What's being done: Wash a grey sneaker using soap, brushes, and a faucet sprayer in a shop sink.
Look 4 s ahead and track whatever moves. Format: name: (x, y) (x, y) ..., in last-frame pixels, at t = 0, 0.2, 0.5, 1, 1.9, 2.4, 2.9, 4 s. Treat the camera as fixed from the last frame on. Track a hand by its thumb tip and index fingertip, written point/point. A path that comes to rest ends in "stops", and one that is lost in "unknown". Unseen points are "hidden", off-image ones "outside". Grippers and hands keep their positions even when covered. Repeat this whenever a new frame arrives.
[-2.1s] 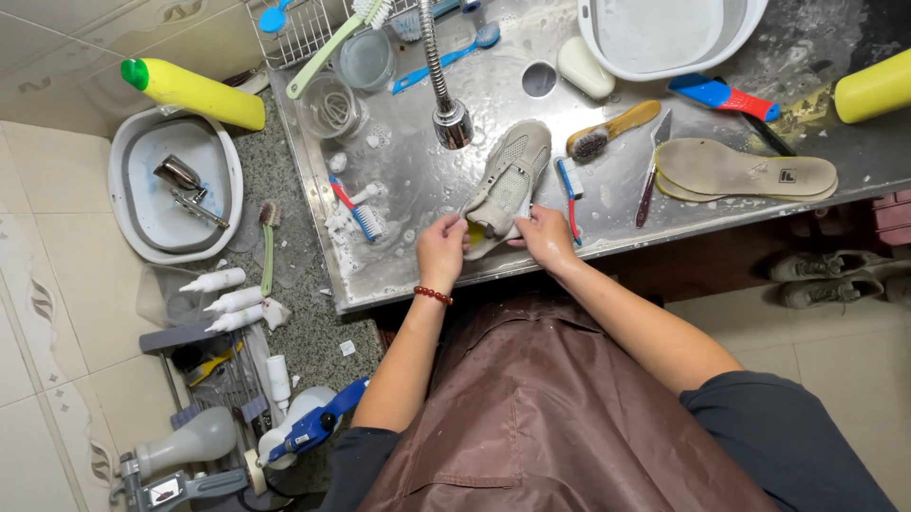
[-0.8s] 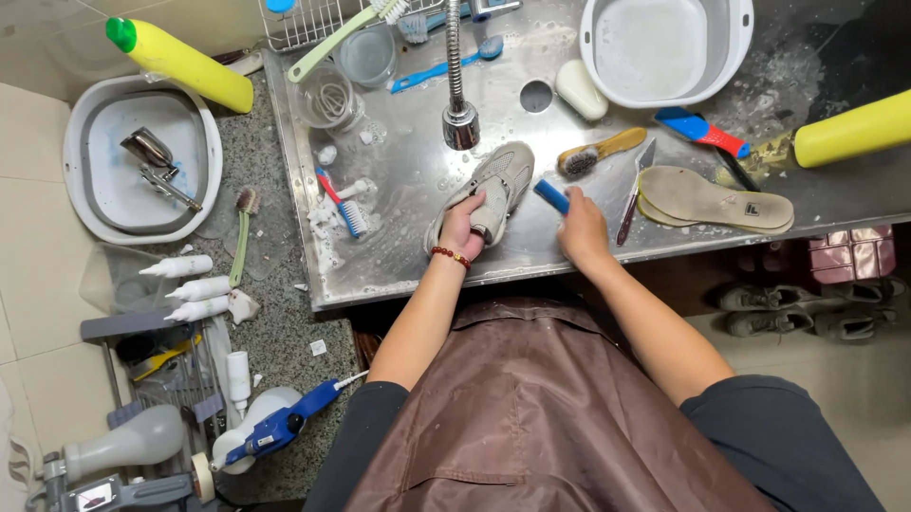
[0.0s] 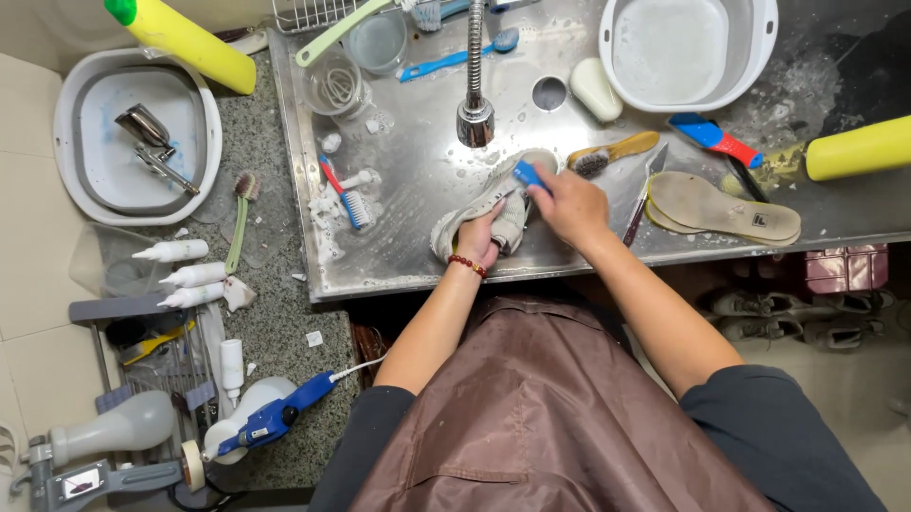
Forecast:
grey sneaker: (492, 203) (491, 199) (492, 203) (492, 199) (494, 197) (494, 201) (496, 203) (474, 197)
blue and red scrub brush: (532, 179) (522, 191) (530, 177) (535, 175) (502, 193) (511, 187) (524, 182) (502, 208)
left hand: (500, 200)/(502, 189) (499, 199)/(502, 188) (501, 197)/(504, 186) (498, 198)/(505, 188) (503, 203)/(509, 193) (503, 202)/(511, 193) (514, 207)/(516, 195) (500, 213)/(509, 214)
right hand: (523, 194)/(524, 171) (523, 199)/(523, 172) (522, 191)/(523, 168) (525, 194)/(528, 171) (518, 198)/(514, 176) (527, 190)/(512, 178) (534, 196)/(522, 179) (518, 215)/(511, 195)

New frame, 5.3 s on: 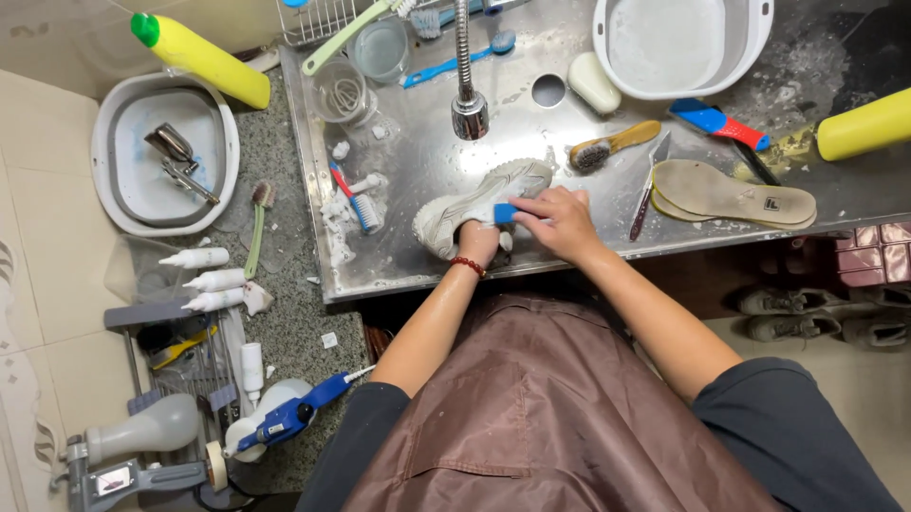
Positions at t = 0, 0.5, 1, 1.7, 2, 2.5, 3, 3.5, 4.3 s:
grey sneaker: (478, 203) (477, 202) (490, 193) (483, 189) (486, 192) (483, 187) (486, 185) (481, 182) (484, 189)
blue and red scrub brush: (510, 215) (526, 176) (499, 185) (494, 178) (490, 193) (501, 179) (539, 38) outside (530, 170)
left hand: (497, 214)/(499, 208) (492, 204)/(494, 187) (475, 203)/(490, 190) (454, 187)/(479, 178) (450, 187)/(478, 178) (444, 180)/(474, 170) (448, 179)/(476, 164) (455, 186)/(474, 169) (471, 192)/(484, 182)
right hand: (518, 218)/(513, 199) (521, 195)/(523, 171) (508, 200)/(510, 181) (504, 201)/(507, 180) (503, 206)/(503, 185) (502, 202)/(504, 182) (538, 44)/(534, 62) outside (523, 131)/(532, 96)

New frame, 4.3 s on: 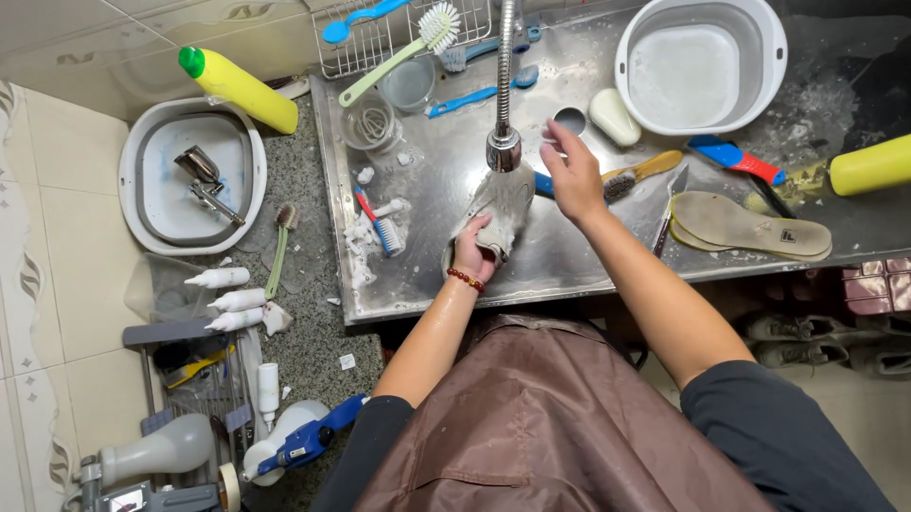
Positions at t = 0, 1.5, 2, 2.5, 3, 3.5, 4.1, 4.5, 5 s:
grey sneaker: (498, 210) (476, 213) (530, 176) (542, 191) (541, 191) (541, 194) (543, 198) (522, 196) (540, 209)
left hand: (486, 213)/(498, 204) (518, 217)/(516, 205) (519, 189)/(520, 173) (532, 187)/(533, 177) (543, 201)/(535, 189) (500, 167)/(510, 165) (527, 195)/(521, 169) (508, 189)/(510, 176) (484, 174)/(504, 167)
right hand: (539, 156)/(548, 124) (519, 185)/(540, 152) (570, 168)/(592, 167) (579, 209)/(594, 195) (586, 234)/(584, 195) (575, 241)/(584, 199) (580, 244)/(588, 205) (553, 245)/(562, 205) (581, 243)/(575, 212)

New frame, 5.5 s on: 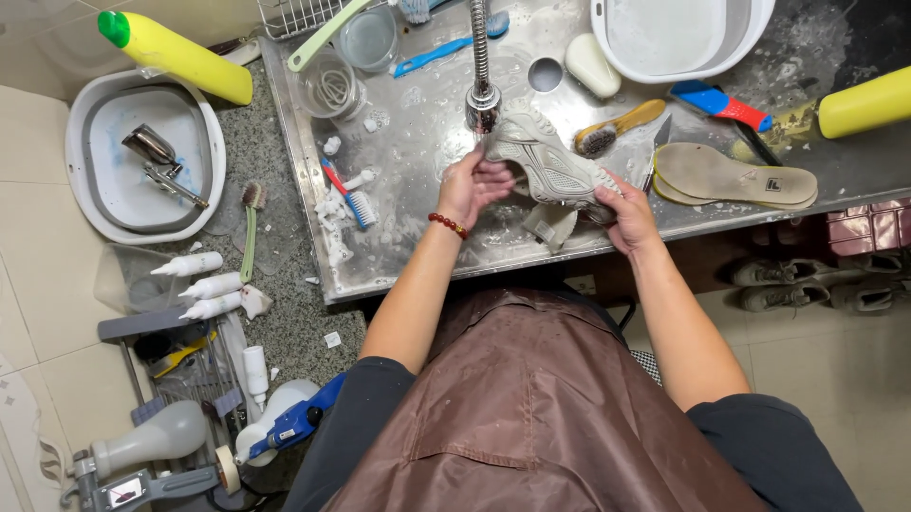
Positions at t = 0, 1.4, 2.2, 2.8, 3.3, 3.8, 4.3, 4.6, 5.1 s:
grey sneaker: (551, 171) (532, 164) (451, 169) (426, 196) (418, 208) (443, 205) (439, 208) (446, 206) (446, 204)
left hand: (479, 147)/(500, 158) (474, 117)/(477, 104) (376, 165)/(383, 158) (360, 217)/(390, 205) (339, 225)/(366, 201) (373, 229)/(410, 215) (372, 229)/(402, 211) (386, 223)/(420, 211) (382, 221)/(418, 209)
right hand: (598, 188)/(591, 167) (589, 157)/(596, 148) (507, 149)/(520, 142) (491, 159)/(487, 130) (493, 148)/(489, 134) (497, 115)/(486, 112) (476, 129)/(476, 126) (478, 152)/(482, 127) (498, 124)/(490, 124)

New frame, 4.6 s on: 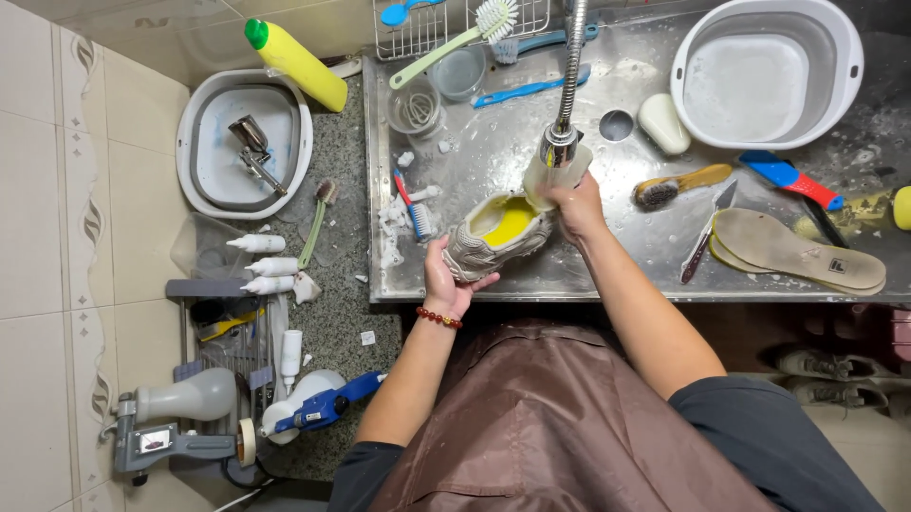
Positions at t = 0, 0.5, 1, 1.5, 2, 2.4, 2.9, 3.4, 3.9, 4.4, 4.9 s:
grey sneaker: (503, 230) (502, 229) (487, 240) (492, 241) (495, 238) (521, 214) (573, 182) (607, 169) (609, 179) (584, 186) (513, 154)
left hand: (444, 236)/(477, 231) (441, 233)/(475, 229) (423, 246)/(461, 239) (434, 245)/(459, 232) (435, 244)/(458, 229) (456, 224)/(489, 220) (507, 194)/(519, 189) (560, 196)/(558, 190) (583, 186)/(587, 156) (551, 181)/(557, 161) (514, 183)/(482, 157)
right hand: (543, 186)/(551, 164) (565, 164)/(556, 163) (587, 154)/(547, 144) (595, 148)/(541, 167) (556, 153)/(554, 173) (643, 128)/(609, 127) (710, 109)/(660, 105) (703, 103)/(630, 112) (587, 237)/(565, 247) (708, 105)/(650, 88) (517, 206)/(525, 198)

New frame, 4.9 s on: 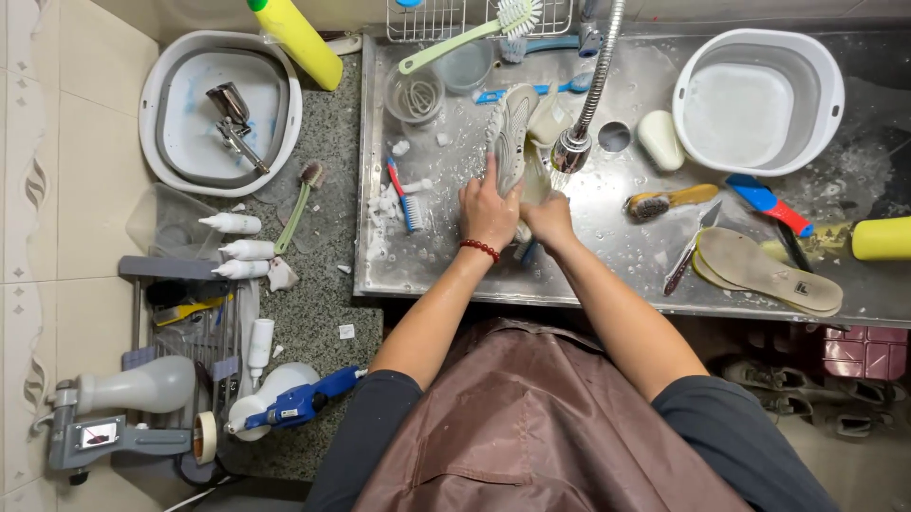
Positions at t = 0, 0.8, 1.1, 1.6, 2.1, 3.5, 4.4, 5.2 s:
grey sneaker: (515, 154) (528, 134) (526, 129) (526, 146) (518, 159) (559, 195) (538, 172) (580, 186)
left hand: (516, 183)/(486, 154) (534, 181)/(501, 132) (530, 184)/(502, 133) (526, 189)/(497, 148) (509, 183)/(486, 146) (541, 196)/(539, 170) (547, 215)/(524, 162) (562, 187)/(556, 181)
right hand: (515, 206)/(522, 199) (539, 171)/(526, 166) (514, 199)/(510, 190) (561, 158)/(561, 154) (547, 176)/(543, 184) (583, 172)/(586, 192) (547, 156)/(553, 163) (608, 173)/(574, 172)

